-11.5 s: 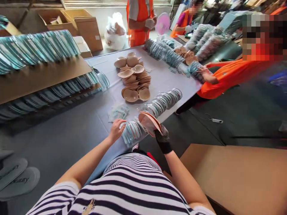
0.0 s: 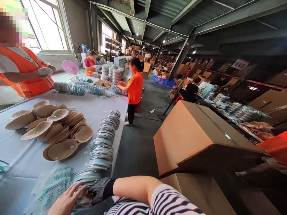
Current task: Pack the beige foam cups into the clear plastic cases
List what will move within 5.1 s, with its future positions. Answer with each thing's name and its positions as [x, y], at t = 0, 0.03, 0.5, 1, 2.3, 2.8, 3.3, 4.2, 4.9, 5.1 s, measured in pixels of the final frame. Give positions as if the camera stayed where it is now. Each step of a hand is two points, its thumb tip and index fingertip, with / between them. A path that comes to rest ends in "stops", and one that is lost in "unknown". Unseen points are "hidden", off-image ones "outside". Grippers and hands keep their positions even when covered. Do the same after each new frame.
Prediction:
stack of clear plastic cases: [106, 134] [106, 134] [106, 134] [106, 134] [106, 134] [106, 134] [106, 134] [106, 134] [108, 124] [108, 121]
left hand: [69, 200]/[86, 186] [69, 200]/[87, 186] [71, 199]/[88, 187] [78, 194]/[89, 187] [90, 197]/[91, 188] unknown

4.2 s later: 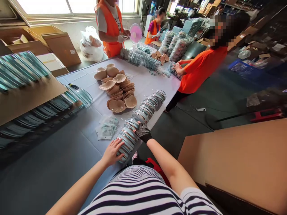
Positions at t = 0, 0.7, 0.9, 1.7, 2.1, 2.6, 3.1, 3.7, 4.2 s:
stack of clear plastic cases: [146, 112] [153, 103] [154, 101] [153, 99] [155, 96] [153, 99] [152, 99] [155, 95] [155, 96]
left hand: [122, 152]/[124, 142] [146, 118]/[145, 110] [151, 115]/[149, 107] [150, 114]/[145, 106] [150, 114]/[142, 107] [149, 114]/[142, 109] [149, 114]/[142, 109] [149, 118]/[140, 109] [148, 119]/[142, 110]
right hand: [134, 130]/[139, 121] [161, 100]/[162, 97] [159, 97]/[161, 93] [155, 95]/[155, 91] [152, 112]/[146, 106] [157, 93]/[154, 92] [156, 93]/[153, 92] [152, 109]/[147, 105] [152, 113]/[145, 111]

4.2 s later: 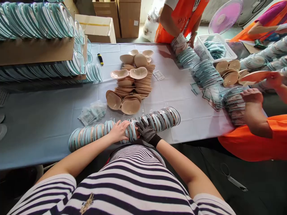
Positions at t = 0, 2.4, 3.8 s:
stack of clear plastic cases: [157, 122] [165, 137] [168, 137]
left hand: [128, 138]/[131, 124] [172, 109]/[168, 113] [175, 112]/[172, 113]
right hand: [137, 136]/[134, 128] [173, 119]/[171, 118] [173, 114]/[171, 114]

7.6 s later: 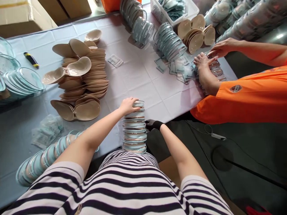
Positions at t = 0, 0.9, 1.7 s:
right hand: [143, 126]/[144, 126] [130, 120]/[131, 122] [143, 136]/[144, 141]

